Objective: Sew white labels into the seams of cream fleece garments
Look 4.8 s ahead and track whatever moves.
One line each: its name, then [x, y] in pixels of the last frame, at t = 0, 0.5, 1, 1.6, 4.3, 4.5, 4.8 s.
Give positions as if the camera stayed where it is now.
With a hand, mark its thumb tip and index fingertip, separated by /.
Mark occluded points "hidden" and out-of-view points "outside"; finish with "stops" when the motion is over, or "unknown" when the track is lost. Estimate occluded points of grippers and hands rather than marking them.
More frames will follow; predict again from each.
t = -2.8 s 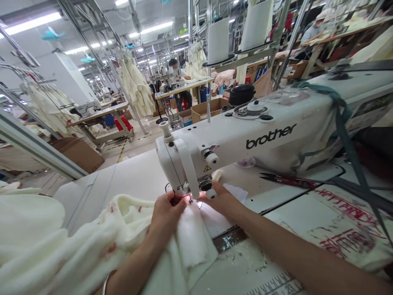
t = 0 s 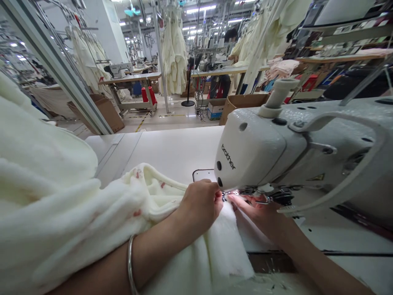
cream fleece garment with pink print: [107, 217] [107, 217] [107, 217] [107, 217] [107, 217] [118, 213] [112, 217]
left hand: [216, 197]/[219, 201] [216, 196]/[218, 201] [217, 195]/[218, 201] [217, 197]/[220, 199] [206, 189]/[208, 187] [218, 198]/[216, 186] [219, 209]/[211, 206]

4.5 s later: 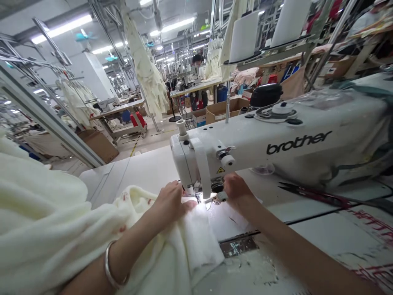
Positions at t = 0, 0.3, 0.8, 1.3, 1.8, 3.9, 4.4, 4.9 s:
cream fleece garment with pink print: [103, 229] [101, 232] [106, 248] [109, 246] [108, 246] [106, 229] [105, 227] [100, 232]
left hand: [192, 202]/[191, 193] [193, 212]/[189, 211] [214, 266]/[215, 248] [212, 231]/[211, 236] [214, 239]/[211, 240] [192, 196]/[193, 198] [190, 196]/[189, 198] [190, 200]/[190, 198]
right hand: [209, 178]/[212, 178] [230, 193]/[225, 198] [238, 259]/[233, 256] [223, 227]/[225, 230] [230, 251]/[218, 227] unknown

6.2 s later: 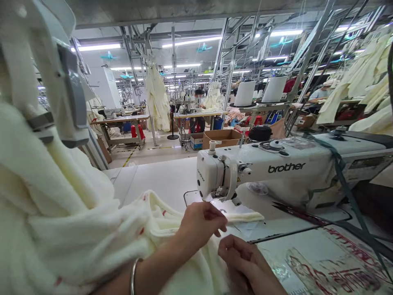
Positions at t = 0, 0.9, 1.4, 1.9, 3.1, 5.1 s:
red-handled scissors: [299, 214] [299, 214] [299, 214] [299, 214] [299, 214] [261, 215]
left hand: [224, 222]/[224, 220] [212, 183]/[212, 175] [230, 177]/[221, 183] [208, 198]/[194, 205] [216, 203]/[227, 189] [226, 219]/[225, 224]
right hand: [219, 244]/[226, 255] [229, 224]/[228, 225] [247, 209]/[245, 201] [239, 201]/[238, 206] [225, 204]/[219, 210] [283, 223]/[261, 213]

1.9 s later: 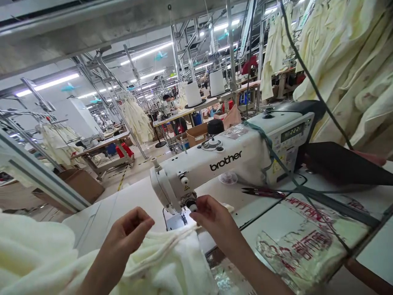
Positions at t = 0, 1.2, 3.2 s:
red-handled scissors: [263, 193] [263, 193] [228, 211]
left hand: [157, 222]/[149, 233] [167, 224]/[176, 204] [189, 231]/[190, 237]
right hand: [190, 213]/[195, 215] [178, 220]/[181, 225] [243, 214]/[225, 210]

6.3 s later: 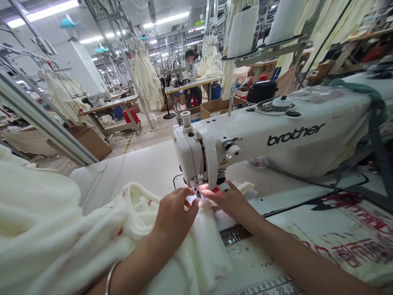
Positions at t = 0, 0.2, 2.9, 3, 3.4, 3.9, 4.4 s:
left hand: [194, 199]/[195, 199] [200, 208]/[213, 200] [191, 195]/[191, 200] stops

